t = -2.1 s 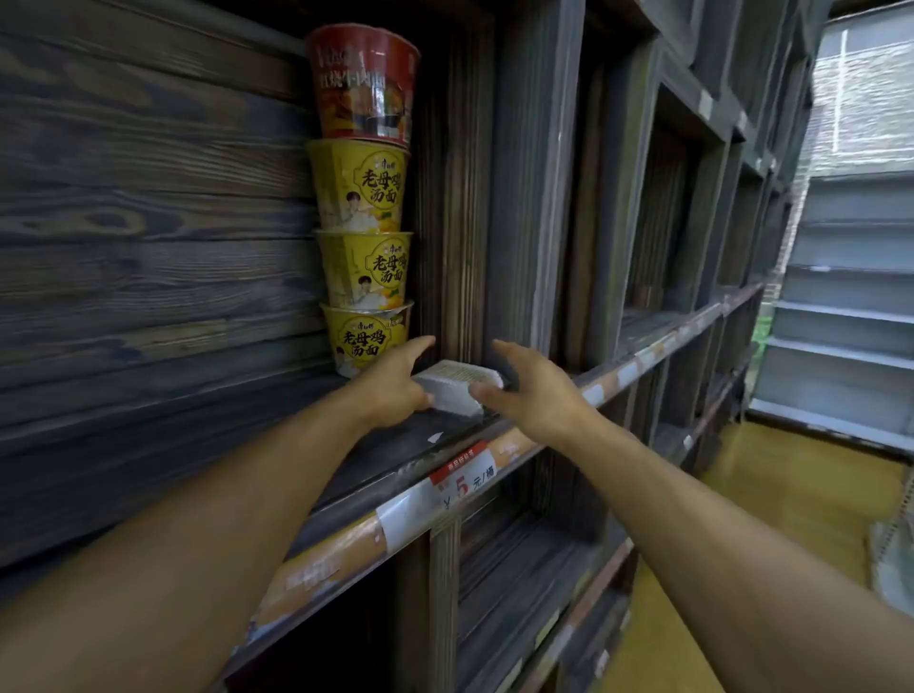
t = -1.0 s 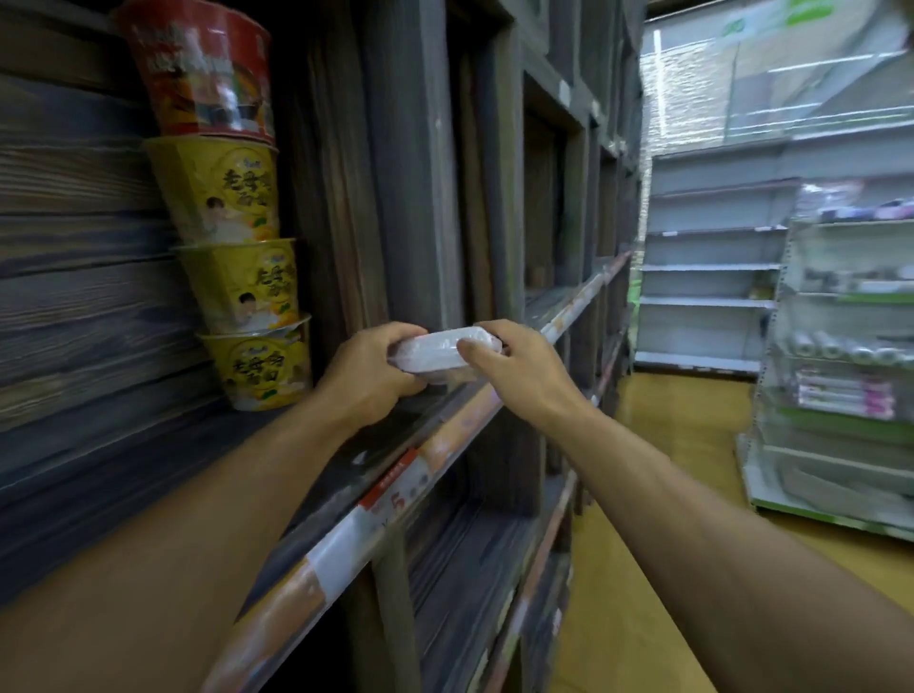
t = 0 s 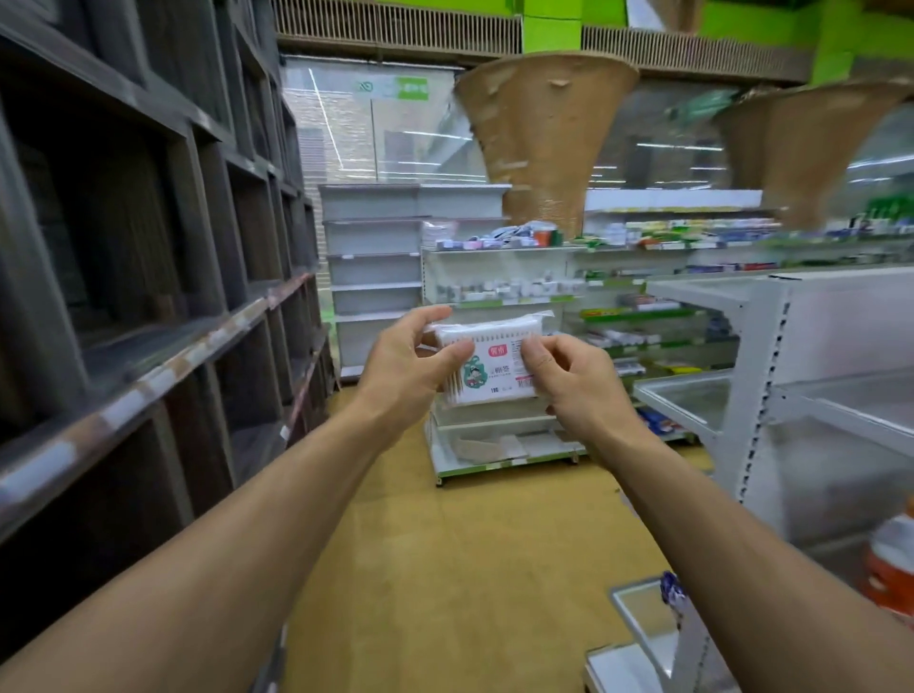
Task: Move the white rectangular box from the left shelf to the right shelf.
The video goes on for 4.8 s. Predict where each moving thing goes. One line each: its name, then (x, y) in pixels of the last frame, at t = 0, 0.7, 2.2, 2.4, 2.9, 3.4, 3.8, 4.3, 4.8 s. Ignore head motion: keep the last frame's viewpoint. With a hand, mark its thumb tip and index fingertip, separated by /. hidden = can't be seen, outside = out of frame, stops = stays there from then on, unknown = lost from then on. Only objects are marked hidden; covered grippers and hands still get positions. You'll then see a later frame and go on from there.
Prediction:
white rectangular cotton swab box: (491, 359) (489, 362) (455, 285) (455, 286) (454, 278) (468, 271) (478, 270) (478, 271) (485, 277)
left hand: (467, 343)/(451, 306) (473, 347)/(464, 328) (449, 286)/(449, 281) (449, 286)/(450, 282) (450, 277)/(451, 275) (464, 271)/(464, 268) (474, 271)/(473, 269) (475, 272)/(471, 267) (481, 278)/(476, 273)
right hand: (525, 334)/(515, 353) (508, 351)/(508, 358) (464, 282)/(462, 284) (462, 283)/(461, 285) (462, 275)/(460, 276) (475, 269)/(474, 270) (483, 268)/(482, 270) (484, 268)/(484, 267) (490, 274)/(493, 273)

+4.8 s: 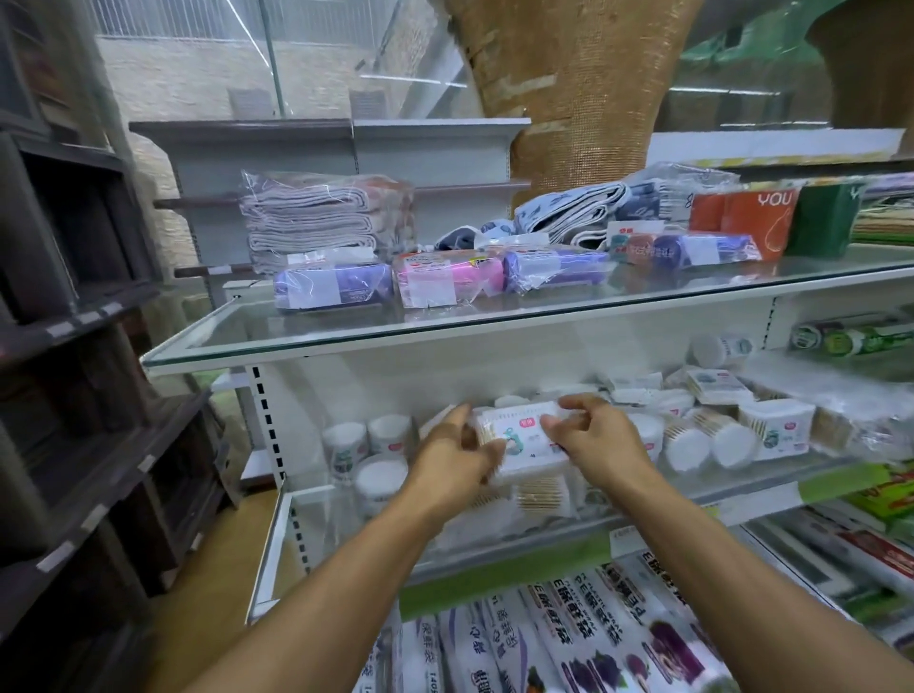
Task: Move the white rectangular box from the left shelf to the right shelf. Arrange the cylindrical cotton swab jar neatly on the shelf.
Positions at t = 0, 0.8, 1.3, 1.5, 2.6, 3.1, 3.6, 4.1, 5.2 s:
white rectangular cotton swab box: (523, 437) (613, 379) (622, 387) stops
cylindrical cotton swab jar: (381, 483) (381, 483) (381, 483) (381, 483) (381, 483) (381, 483) (384, 499) (318, 507) (291, 545)
left hand: (503, 443)/(475, 399) (580, 395)/(598, 367) (591, 406)/(604, 389) (588, 413)/(595, 385) (448, 396)/(438, 365) (369, 454)/(368, 433) (362, 483)/(367, 458) (305, 501)/(298, 468) (259, 519)/(268, 517)
right hand: (546, 412)/(556, 398) (647, 357)/(651, 359) (648, 384)/(651, 368) (643, 382)/(651, 371) (462, 387)/(468, 368) (382, 467)/(381, 432) (383, 494)/(380, 460) (328, 500)/(320, 457) (299, 526)/(293, 488)

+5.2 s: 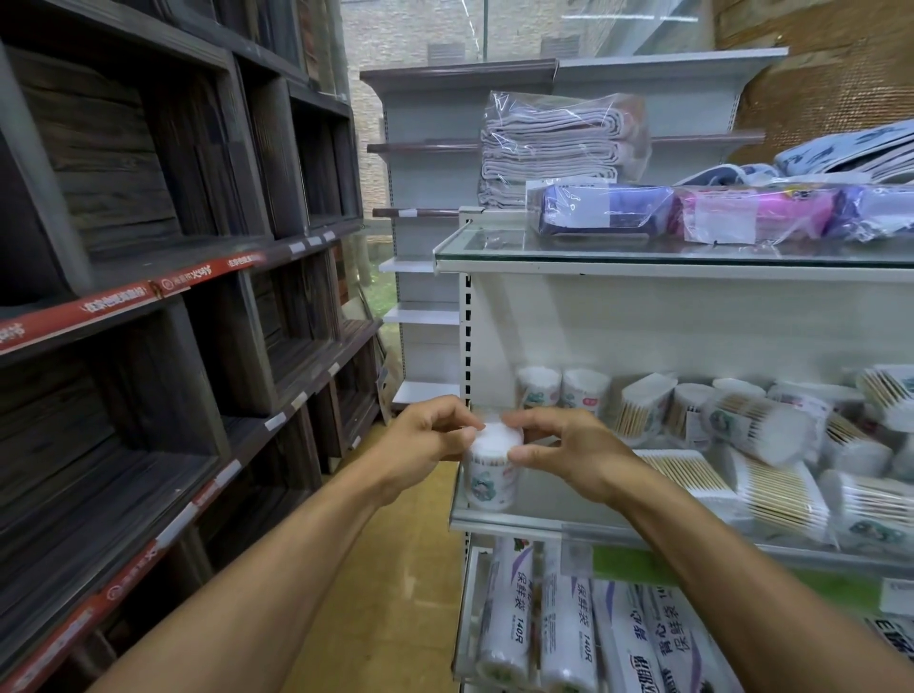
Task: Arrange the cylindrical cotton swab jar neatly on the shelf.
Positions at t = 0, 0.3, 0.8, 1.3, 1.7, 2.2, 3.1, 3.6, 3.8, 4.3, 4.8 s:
cylindrical cotton swab jar: (538, 389) (538, 389) (538, 389) (538, 389) (531, 396) (493, 397) (494, 411) stops
left hand: (471, 433)/(477, 433) (473, 435)/(480, 422) (467, 397)/(475, 389) (508, 393)/(504, 370) (497, 394)/(507, 373) (460, 396)/(495, 373) (451, 415)/(480, 398) (511, 362)/(518, 346) (589, 362)/(594, 342) (729, 387)/(732, 364) (717, 417)/(733, 386)
right hand: (508, 450)/(502, 414) (507, 460)/(505, 429) (560, 389)/(555, 380) (553, 380)/(551, 375) (545, 386)/(543, 365) (497, 391)/(508, 365) (516, 416)/(507, 397) (571, 405)/(569, 379) (635, 402)/(632, 380) (788, 401)/(788, 371) (749, 437)/(774, 384)

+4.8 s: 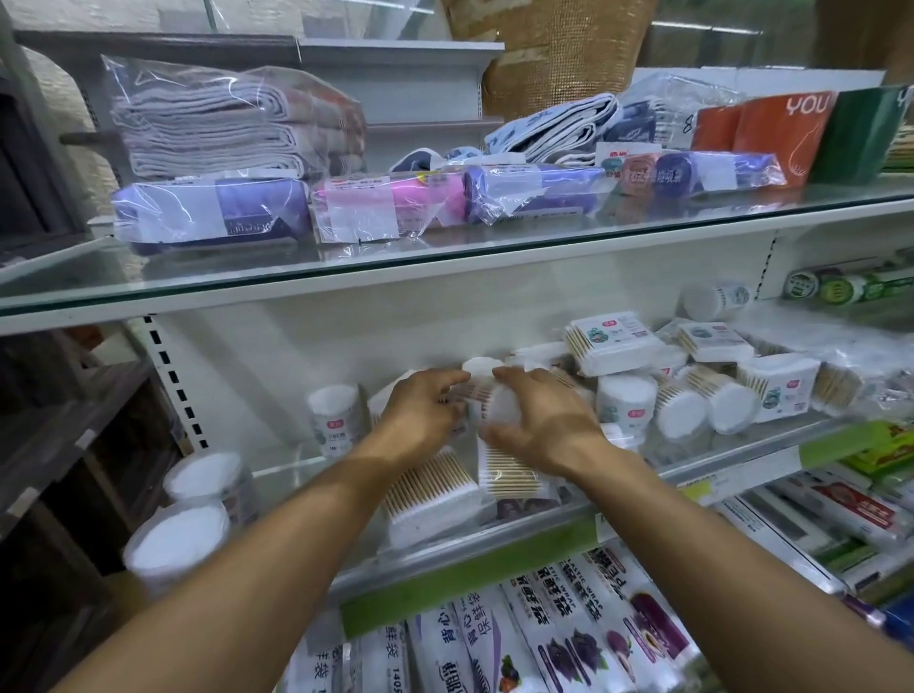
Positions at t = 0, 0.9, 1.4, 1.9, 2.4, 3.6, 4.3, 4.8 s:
cylindrical cotton swab jar: (493, 404) (427, 368) (255, 361) (218, 389) (231, 421) hidden hidden hidden
cylindrical cotton swab jar: (337, 420) (337, 420) (337, 420) (337, 420) (337, 420) (337, 420) (309, 425) (286, 509)
left hand: (456, 407)/(467, 370) (407, 394)/(403, 342) (254, 380)/(249, 315) (207, 414)/(200, 359) (205, 422)/(224, 406) (263, 389)/(272, 366) (278, 420)/(290, 384) (272, 457)/(278, 450)
right hand: (480, 420)/(496, 361) (441, 322)/(449, 322) (265, 319)/(280, 308) (235, 371)/(236, 346) (259, 417)/(249, 396) (330, 378)/(336, 354) (300, 415)/(314, 377) (283, 501)/(275, 426)

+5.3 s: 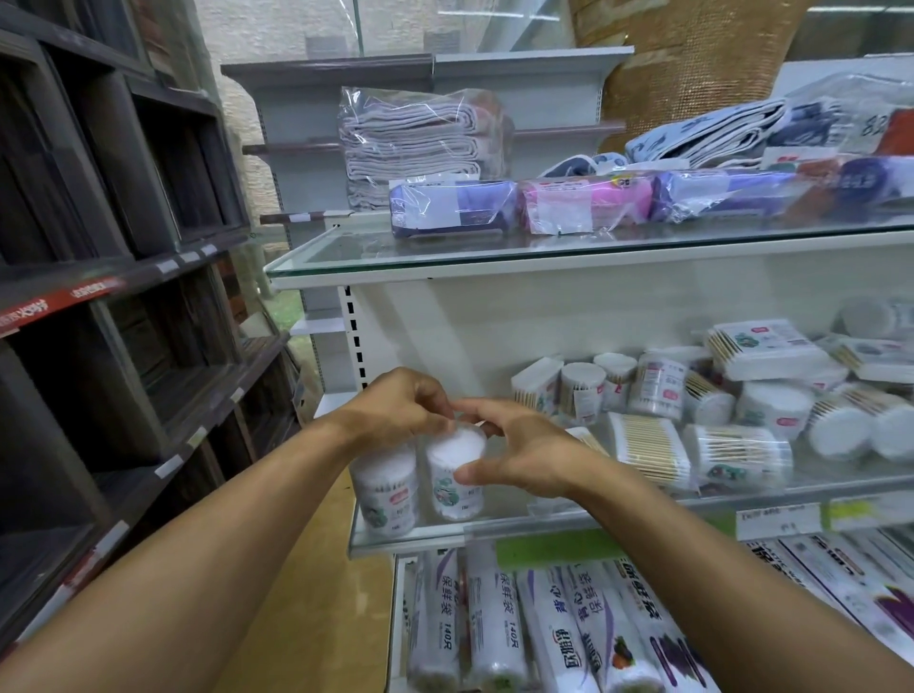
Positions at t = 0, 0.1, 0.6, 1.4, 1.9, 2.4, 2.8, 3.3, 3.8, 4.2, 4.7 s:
cylindrical cotton swab jar: (658, 387) (658, 387) (658, 387) (663, 380) (662, 375) (667, 356) (645, 344) (559, 334) (465, 347) (442, 364) (457, 392)
left hand: (454, 421)/(450, 422) (463, 417)/(457, 417) (556, 383)/(557, 375) (668, 376)/(661, 353) (688, 392)/(660, 368) (685, 367)/(650, 331) (655, 358)/(648, 321) (564, 364)/(557, 308) (461, 373)/(449, 320) (434, 365)/(428, 315) (462, 409)/(467, 382)
right hand: (453, 472)/(445, 395) (456, 466)/(448, 394) (562, 401)/(558, 363) (708, 375)/(697, 352) (695, 388)/(687, 358) (731, 356)/(711, 327) (676, 319)/(669, 318) (593, 315)/(585, 314) (497, 327)/(496, 328) (472, 365)/(470, 340) (472, 397)/(456, 369)

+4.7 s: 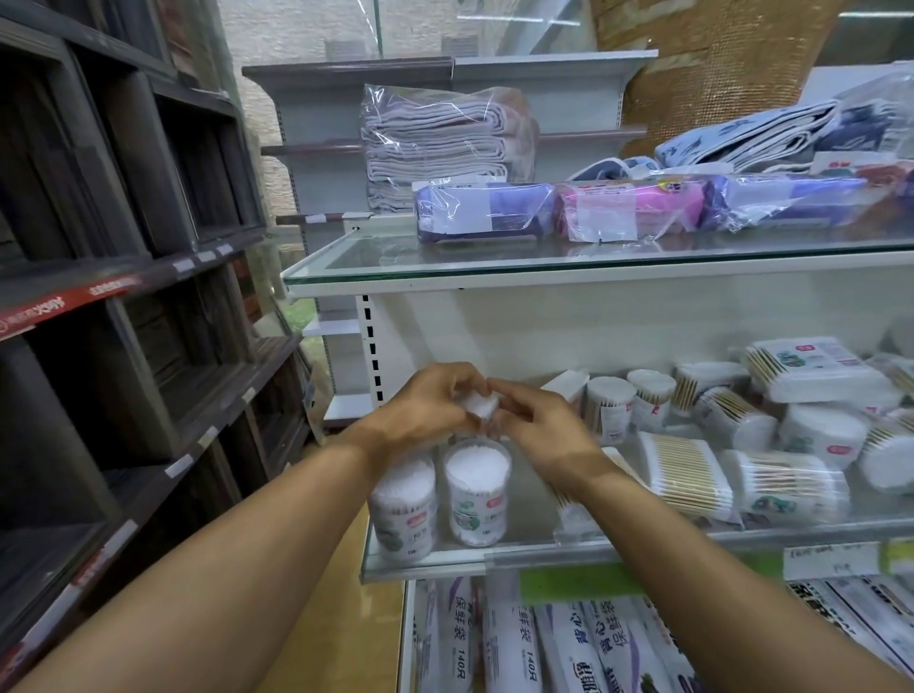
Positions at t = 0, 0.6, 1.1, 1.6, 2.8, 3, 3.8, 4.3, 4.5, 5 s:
cylindrical cotton swab jar: (478, 407) (473, 425) (480, 421) hidden (478, 429) stops
cylindrical cotton swab jar: (823, 436) (823, 436) (823, 436) (823, 436) (823, 436) (817, 436) (801, 390) (735, 379) (691, 377) (572, 362)
left hand: (484, 425)/(489, 396) (472, 424)/(488, 416) (470, 424)/(500, 395) (561, 398)/(566, 360) (827, 415)/(813, 383) (821, 427)/(816, 393) (805, 362)/(805, 333) (738, 345)/(740, 317) (690, 343)/(692, 318) (558, 340)/(571, 318)
right hand: (495, 412)/(478, 382) (491, 422)/(483, 407) (508, 417)/(497, 407) (573, 406)/(570, 384) (857, 411)/(855, 383) (823, 425)/(833, 391) (840, 368)/(840, 343) (770, 350)/(767, 331) (720, 347)/(721, 328) (597, 334)/(596, 318)

